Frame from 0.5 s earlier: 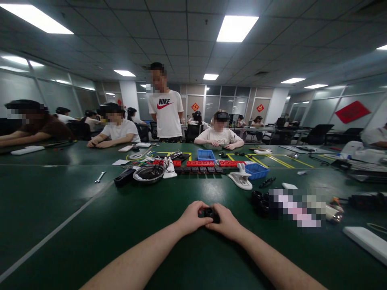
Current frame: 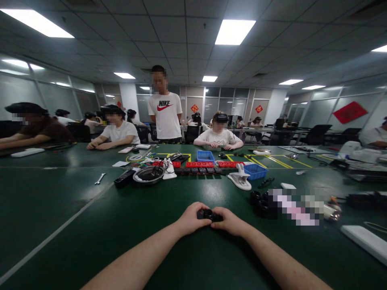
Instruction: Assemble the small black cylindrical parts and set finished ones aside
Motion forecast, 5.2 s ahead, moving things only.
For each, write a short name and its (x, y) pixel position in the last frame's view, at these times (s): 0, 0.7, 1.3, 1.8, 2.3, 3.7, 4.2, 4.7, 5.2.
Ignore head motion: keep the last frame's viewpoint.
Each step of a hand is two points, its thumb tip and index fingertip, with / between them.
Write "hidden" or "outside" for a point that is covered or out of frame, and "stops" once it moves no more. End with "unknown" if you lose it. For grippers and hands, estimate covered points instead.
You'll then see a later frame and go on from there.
right hand: (212, 227)/(210, 220) (207, 224)/(209, 213) (213, 226)/(210, 221) (210, 225)/(213, 219) (210, 227)/(207, 208) (212, 227)/(208, 216) (212, 226)/(209, 221) (206, 221)/(213, 218) (211, 225)/(208, 216)

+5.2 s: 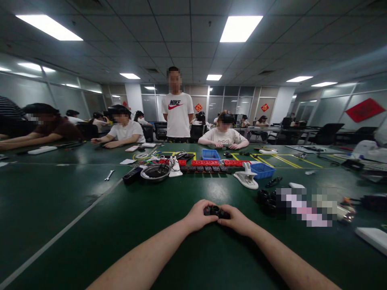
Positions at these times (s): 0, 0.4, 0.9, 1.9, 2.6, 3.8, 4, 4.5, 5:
right hand: (219, 222)/(215, 213) (219, 222)/(216, 217) (213, 219)/(218, 215) (218, 222)/(216, 218) (214, 223)/(213, 206) (214, 223)/(217, 214) (211, 219)/(216, 213) (218, 223)/(212, 214) (217, 222)/(218, 217)

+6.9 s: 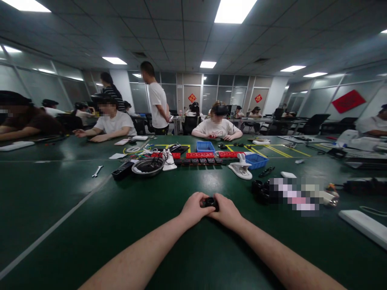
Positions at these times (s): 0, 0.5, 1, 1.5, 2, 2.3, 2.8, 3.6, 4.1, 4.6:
right hand: (209, 212)/(211, 202) (217, 217)/(211, 210) (213, 217)/(216, 210) (213, 218)/(210, 208) (214, 217)/(213, 211) (211, 215)/(216, 209) (216, 217)/(210, 209) (211, 215)/(216, 209) (213, 216)/(211, 208) (215, 214)/(213, 212)

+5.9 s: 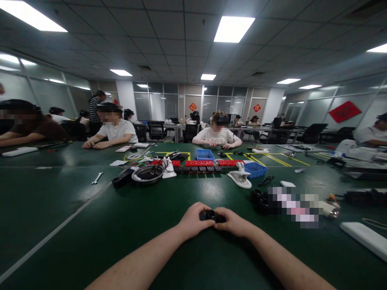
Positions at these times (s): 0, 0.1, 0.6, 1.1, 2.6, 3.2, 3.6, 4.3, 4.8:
right hand: (215, 227)/(211, 221) (215, 227)/(210, 221) (211, 227)/(216, 219) (211, 228)/(209, 213) (209, 228)/(209, 215) (214, 227)/(212, 222) (208, 226)/(213, 218) stops

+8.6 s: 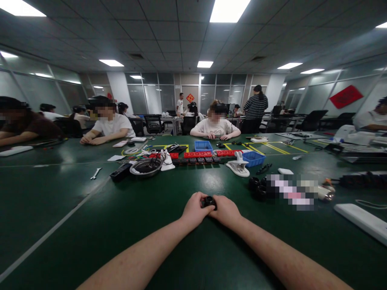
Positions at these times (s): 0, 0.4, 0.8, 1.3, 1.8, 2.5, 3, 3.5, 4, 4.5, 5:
right hand: (209, 210)/(213, 207) (212, 216)/(208, 202) (214, 214)/(211, 208) (209, 210)/(213, 206) (212, 215)/(209, 207) (213, 215)/(211, 210) (207, 215)/(210, 203) (214, 215)/(211, 209) (211, 212)/(213, 206) (214, 218)/(209, 208) (216, 217)/(214, 212)

